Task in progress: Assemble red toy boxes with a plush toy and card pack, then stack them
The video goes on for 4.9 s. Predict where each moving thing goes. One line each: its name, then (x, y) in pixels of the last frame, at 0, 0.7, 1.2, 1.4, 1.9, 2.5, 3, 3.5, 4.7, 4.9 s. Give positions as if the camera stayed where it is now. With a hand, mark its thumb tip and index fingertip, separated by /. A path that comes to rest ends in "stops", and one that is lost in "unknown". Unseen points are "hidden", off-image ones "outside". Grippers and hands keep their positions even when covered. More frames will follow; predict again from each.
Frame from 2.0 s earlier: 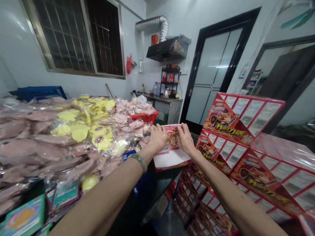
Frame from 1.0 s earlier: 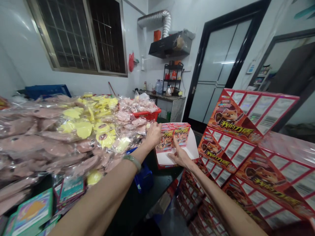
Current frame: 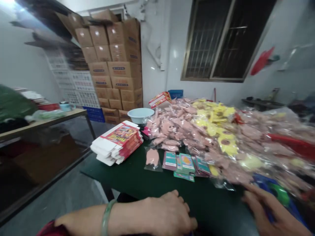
red printed toy box: (118, 136) (114, 138) (99, 137) (109, 149) (150, 194) (161, 169) (157, 170) (159, 171) (160, 178) (160, 179)
left hand: outside/(190, 230) (114, 147)/(114, 138) (102, 144)/(95, 131) (114, 154)/(112, 140) (162, 188)/(164, 185) (162, 173)/(159, 162) (157, 171)/(144, 145) (150, 152)/(155, 152) (159, 166)/(159, 153) (161, 165)/(162, 154)
right hand: (248, 195)/(246, 187) (128, 128)/(128, 127) (116, 123)/(122, 123) (124, 135)/(129, 140) (152, 160)/(152, 166) (174, 170)/(183, 162) (174, 175)/(174, 160) (180, 165)/(177, 163) (186, 164)/(186, 160) (185, 162)/(184, 159)

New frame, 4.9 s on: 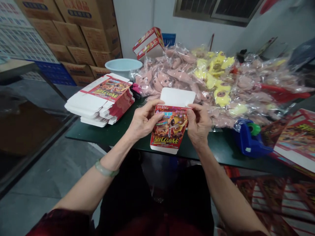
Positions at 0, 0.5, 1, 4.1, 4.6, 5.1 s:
red printed toy box: (169, 126) (171, 128) (173, 128) hidden hidden (186, 134)
left hand: (166, 115)/(165, 104) (158, 121)/(162, 111) (157, 111)/(155, 100) unknown
right hand: (190, 109)/(189, 107) (194, 121)/(194, 112) (196, 122)/(199, 106) (270, 130)/(267, 131) (266, 144)/(261, 143) (259, 155)/(254, 160)

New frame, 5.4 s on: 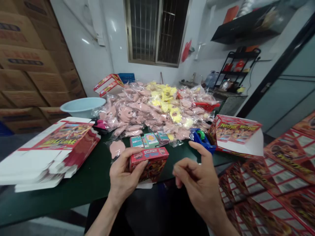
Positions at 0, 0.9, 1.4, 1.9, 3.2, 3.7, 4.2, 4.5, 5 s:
red printed toy box: (150, 165) (148, 168) (148, 167) (149, 167) (121, 161) (115, 162) (110, 163) (115, 167) (143, 192)
pink plush toy in clear bag: hidden hidden hidden hidden hidden (149, 114) (145, 116) (143, 126) (136, 152)
left hand: (144, 161)/(140, 152) (147, 166)/(149, 156) (146, 166)/(153, 154) (147, 166)/(156, 156) (125, 169)/(114, 147) unknown
right hand: (178, 166)/(185, 149) (155, 164)/(163, 162) (156, 164)/(163, 166) (157, 164)/(165, 166) (130, 157)/(130, 154) (145, 115)/(142, 110) (145, 104)/(144, 108) (123, 183)/(116, 177) (141, 167)/(146, 164)

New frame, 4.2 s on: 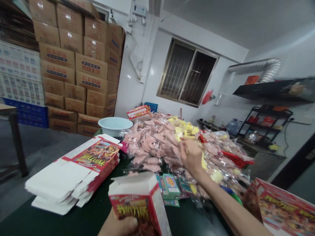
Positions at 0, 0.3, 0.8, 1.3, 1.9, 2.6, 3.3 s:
red printed toy box: (139, 208) (141, 216) outside (160, 214) (163, 221) (163, 223) (163, 232)
pink plush toy in clear bag: (178, 156) (177, 169) (175, 207) (222, 210) (178, 205) (169, 202) (166, 214)
left hand: (140, 219)/(148, 193) (138, 226)/(143, 192) outside (165, 218)/(157, 201) (170, 231)/(162, 210) (168, 233)/(164, 210) outside/(168, 217)
right hand: (181, 144)/(178, 146) outside outside/(185, 234) (221, 220)/(213, 219) (184, 208)/(181, 211) (188, 203)/(179, 202) (184, 216)/(173, 208)

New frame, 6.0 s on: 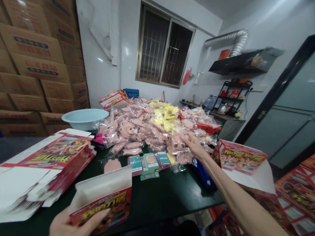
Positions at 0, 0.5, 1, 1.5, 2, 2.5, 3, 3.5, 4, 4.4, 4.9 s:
red printed toy box: hidden (104, 208) (90, 195) (89, 200) (91, 199) (94, 200) (93, 200) (92, 202) (94, 203) (96, 204) (116, 208)
teal card pack: (151, 160) (151, 160) (151, 160) (151, 160) (151, 160) (151, 160) (151, 160) (152, 159) (151, 160) (149, 161) (118, 192)
right hand: (181, 137)/(180, 136) (177, 154)/(176, 153) (170, 168)/(165, 163) (167, 163)/(167, 165) (164, 166)/(166, 170) (155, 159)/(152, 158) (154, 168)/(151, 164) (153, 167)/(151, 165) (153, 165)/(152, 170) (153, 162)/(155, 165) (132, 189)/(118, 191)

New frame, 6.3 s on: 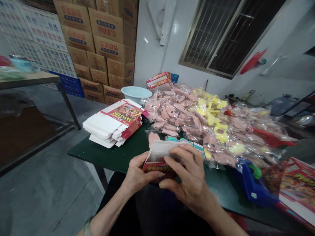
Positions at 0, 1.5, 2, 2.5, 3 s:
red printed toy box: (160, 165) (177, 169) (174, 169) (173, 167) (173, 165)
left hand: (163, 175)/(160, 161) (160, 154)/(165, 158) (166, 154)/(168, 154) (168, 164)/(169, 158) (171, 166)/(170, 161)
right hand: (162, 180)/(165, 161) (193, 178)/(193, 164) (195, 167)/(190, 163) (189, 174)/(190, 166) (183, 172)/(187, 165)

